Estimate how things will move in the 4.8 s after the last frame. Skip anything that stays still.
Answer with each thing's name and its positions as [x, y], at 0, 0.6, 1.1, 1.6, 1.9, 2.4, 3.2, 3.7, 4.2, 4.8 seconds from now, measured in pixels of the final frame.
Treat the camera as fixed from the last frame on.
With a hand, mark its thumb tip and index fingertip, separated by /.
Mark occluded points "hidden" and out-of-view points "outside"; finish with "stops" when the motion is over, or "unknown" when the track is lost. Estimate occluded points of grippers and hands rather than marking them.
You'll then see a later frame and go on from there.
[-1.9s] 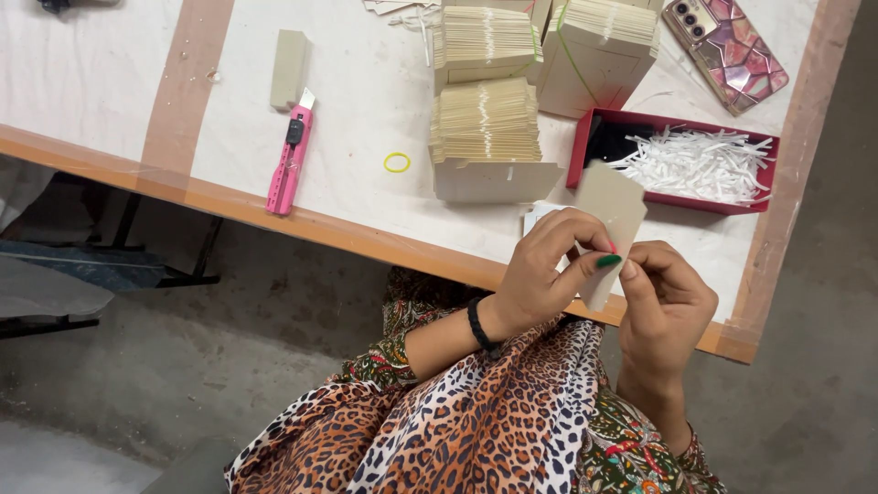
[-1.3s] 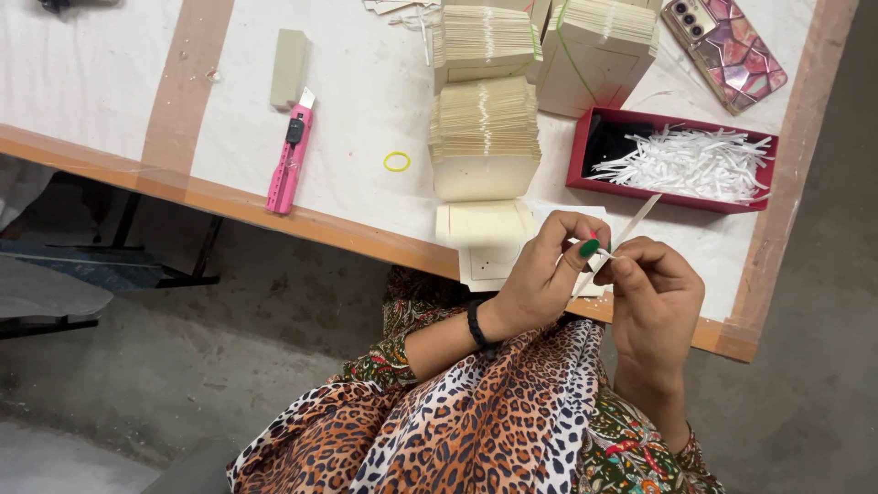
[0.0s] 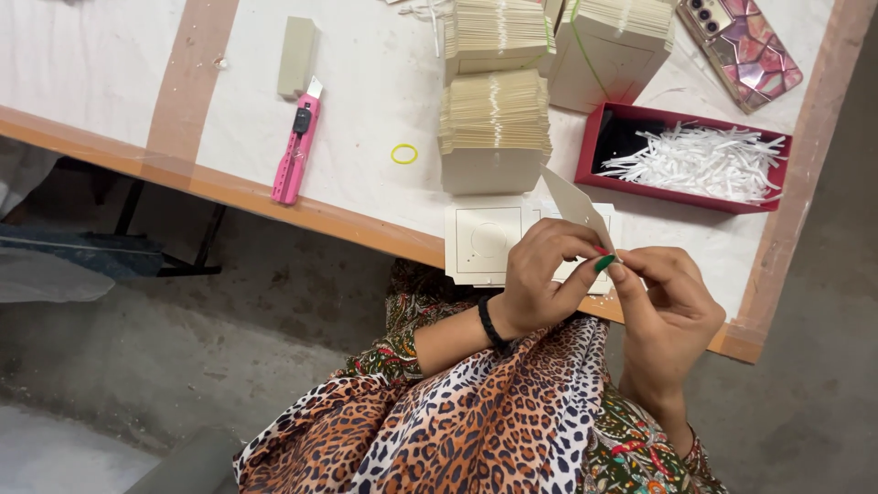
beige die-cut card: [576, 213] [544, 210] [502, 156] hidden hidden hidden hidden hidden hidden hidden
beige die-cut card: [487, 242] [487, 242] [515, 230] [504, 174] [495, 162] [487, 185] [460, 189] [477, 193] [472, 232] [472, 232]
thick stack of beige cards: [495, 115] [495, 115] [495, 115] [480, 108] [472, 104] [477, 121] [476, 113] [486, 123] [465, 136] [465, 136]
short white ribbon: hidden hidden hidden hidden hidden outside hidden hidden hidden [572, 297]
left hand: [603, 260]/[594, 253] [577, 256]/[573, 240] [492, 259]/[501, 243] [502, 158]/[421, 112] [497, 169]/[413, 121] [489, 191]/[415, 147] [492, 190]/[429, 134] [482, 190]/[412, 142] [419, 190]/[389, 161] [594, 309]/[586, 292]
right hand: [613, 265]/[620, 253] [606, 234]/[612, 239] [541, 124]/[539, 125] [571, 104]/[543, 75] [583, 122]/[567, 69] [548, 134]/[559, 79] [441, 181]/[460, 95] [665, 145]/[671, 132] [663, 180]/[668, 172] [664, 248]/[652, 255]

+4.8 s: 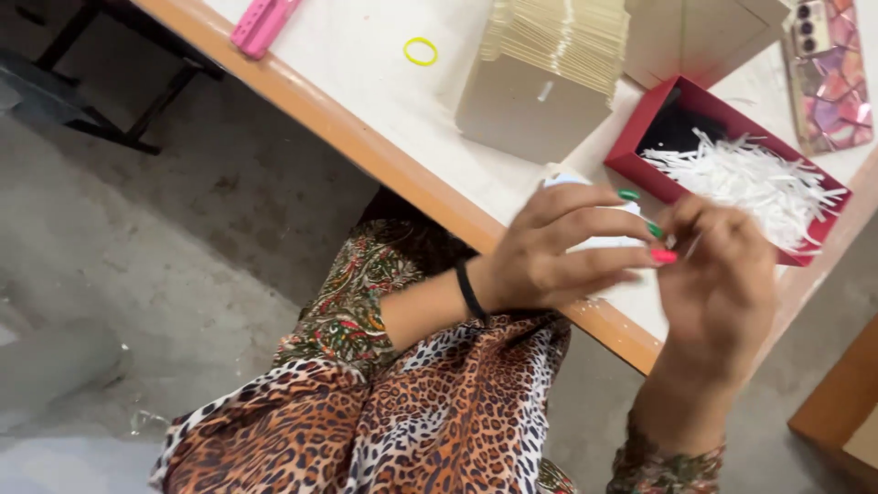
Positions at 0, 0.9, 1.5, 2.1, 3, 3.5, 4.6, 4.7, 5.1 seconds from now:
beige die-cut card: [593, 226] [593, 226] [593, 226] [593, 226] [593, 226] [593, 226] [614, 297] [624, 289] [626, 299]
short white ribbon: [690, 248] [563, 347] [588, 328] [588, 326] [580, 321] [586, 308] [623, 310] [619, 310] [627, 312]
left hand: [642, 274]/[651, 253] [568, 319]/[563, 323] [579, 328]/[582, 316] [577, 317]/[586, 306] [576, 311]/[576, 304] [575, 308]/[570, 302] [576, 289]/[609, 277] [596, 312]/[617, 287] [599, 318]/[601, 305]
right hand: [723, 233]/[702, 238] [558, 332]/[572, 338] [580, 322]/[594, 326] [578, 331]/[584, 329] [577, 328]/[585, 330] [584, 312]/[584, 313] [642, 320]/[644, 317] [625, 318]/[630, 316] [594, 332]/[627, 316]

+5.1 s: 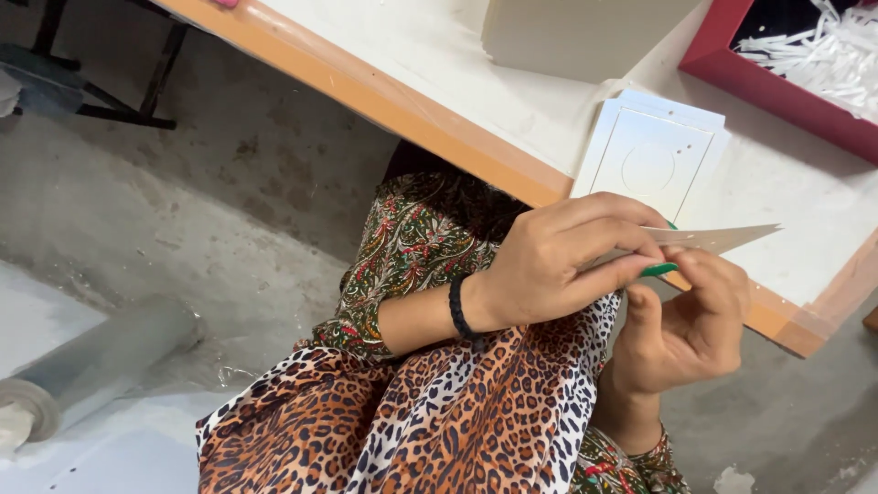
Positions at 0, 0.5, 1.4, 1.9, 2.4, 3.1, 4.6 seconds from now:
beige die-cut card: [686, 242] [685, 251] [663, 194] [668, 195] [680, 215] [683, 233] [617, 205]
short white ribbon: [685, 261] [697, 262] [697, 265] [680, 273] [662, 281] [676, 284] [653, 286]
left hand: [649, 266]/[652, 250] [627, 265]/[659, 244] [642, 300]/[673, 286] [673, 276]/[672, 252] [651, 264]/[635, 245] [654, 275]/[641, 262] [639, 290]/[624, 273]
right hand: [642, 286]/[687, 259] [704, 267]/[708, 270] [717, 288]/[703, 268] [686, 296]/[676, 276] [662, 296]/[665, 276] [684, 306]/[680, 279] [658, 289]/[730, 281]

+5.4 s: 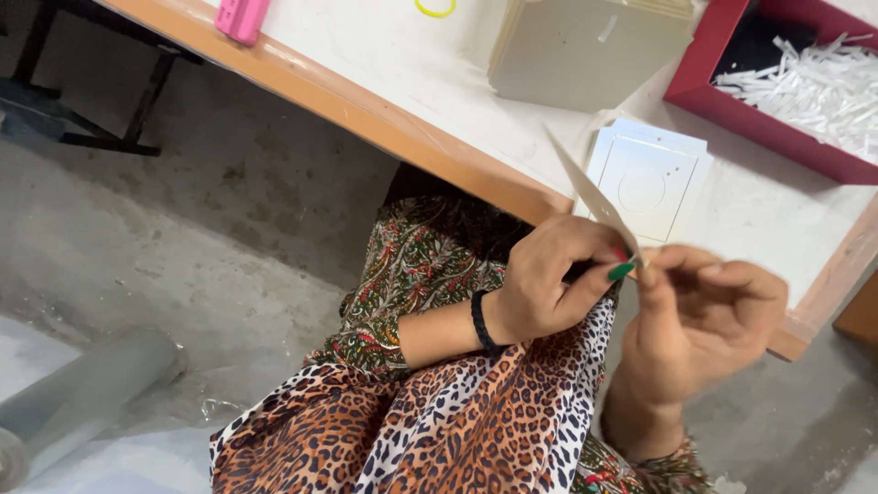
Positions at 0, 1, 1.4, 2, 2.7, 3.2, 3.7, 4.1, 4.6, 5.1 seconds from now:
beige die-cut card: [597, 199] [618, 56] [600, 50] [596, 62] [596, 62] [596, 62] [596, 62] [578, 124] [598, 70] [593, 61]
short white ribbon: [637, 261] [621, 33] [621, 33] [621, 33] [621, 33] [621, 33] [613, 32] stops
short white ribbon: hidden hidden hidden [799, 50] [715, 238] [690, 241] [666, 245] [646, 248] [657, 244] [657, 244]
left hand: [620, 266]/[609, 248] [587, 132]/[595, 82] [575, 127]/[582, 75] [575, 121]/[582, 74] [637, 257]/[661, 259] [658, 301]/[676, 278] [636, 260]/[643, 253] [620, 220]/[625, 191] [565, 81]/[590, 10] [627, 206]/[638, 159]
right hand: [659, 266]/[723, 270] [782, 77]/[786, 63] [783, 73]/[789, 53] [774, 46]/[782, 33] [731, 237]/[720, 239] [650, 287]/[662, 272] [620, 276]/[641, 254] [641, 257]/[647, 255] [650, 253]/[656, 254] [650, 255]/[658, 251]

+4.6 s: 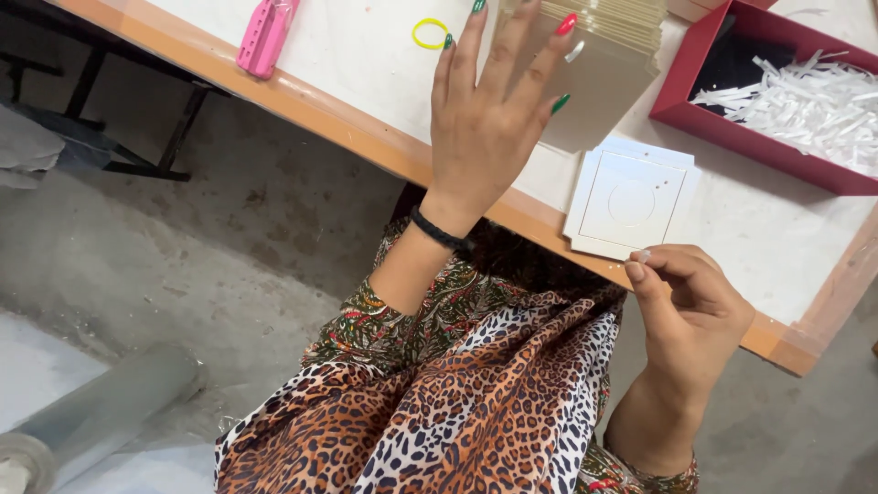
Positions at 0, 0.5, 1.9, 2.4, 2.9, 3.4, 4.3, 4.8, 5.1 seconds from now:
beige die-cut card: [632, 202] [632, 202] [632, 202] [623, 204] [644, 202] [683, 256] [704, 253] [703, 263] [698, 267]
short white ribbon: [642, 255] [642, 255] [657, 230] [664, 158] [683, 156] [700, 288] [698, 274] stops
left hand: [546, 101]/[560, 34] [606, 217]/[611, 171] [614, 248]/[624, 213] [583, 207]/[594, 182] [611, 205]/[624, 172] [622, 231]/[654, 215] [644, 270]/[648, 255] [637, 276]/[666, 257] [638, 281]/[665, 266]
right hand: [636, 264]/[641, 265] [635, 266]/[643, 261] [663, 233]/[662, 241] [665, 167]/[674, 167] [682, 162]/[689, 158] [705, 292]/[712, 295] [651, 269]/[667, 267] [705, 273]/[705, 281] [708, 271]/[710, 279]

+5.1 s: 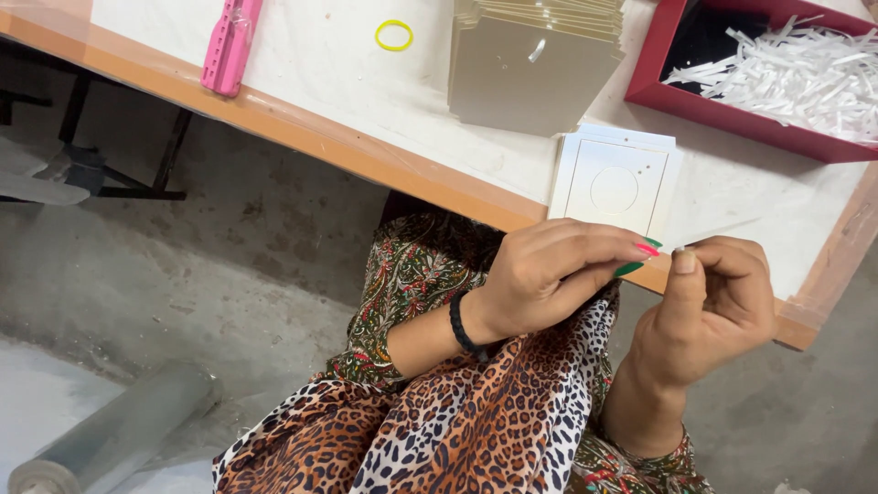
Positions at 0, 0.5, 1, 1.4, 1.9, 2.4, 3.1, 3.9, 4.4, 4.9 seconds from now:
beige die-cut card: [672, 247] [655, 194] [671, 186] [643, 197] [672, 228] [621, 204] [586, 199] [542, 84] stops
short white ribbon: [679, 250] [682, 276] [665, 285] [651, 292] [642, 271] [646, 284] [626, 271] [548, 54] stops
left hand: [616, 266]/[639, 249] [622, 284]/[657, 274] [660, 276]/[663, 253] [650, 268]/[638, 250] [626, 259]/[615, 250] [635, 272]/[615, 256] [615, 267]/[595, 251] [537, 129]/[445, 41] [522, 115]/[439, 42] [511, 110]/[460, 53]
right hand: [686, 250]/[690, 258] [696, 267]/[690, 254] [691, 280]/[670, 272] [651, 281]/[655, 265] [676, 280]/[663, 276] [628, 296]/[647, 278] [627, 268]/[640, 269] [710, 65]/[713, 29] [752, 73]/[746, 61] [800, 44]/[805, 39]

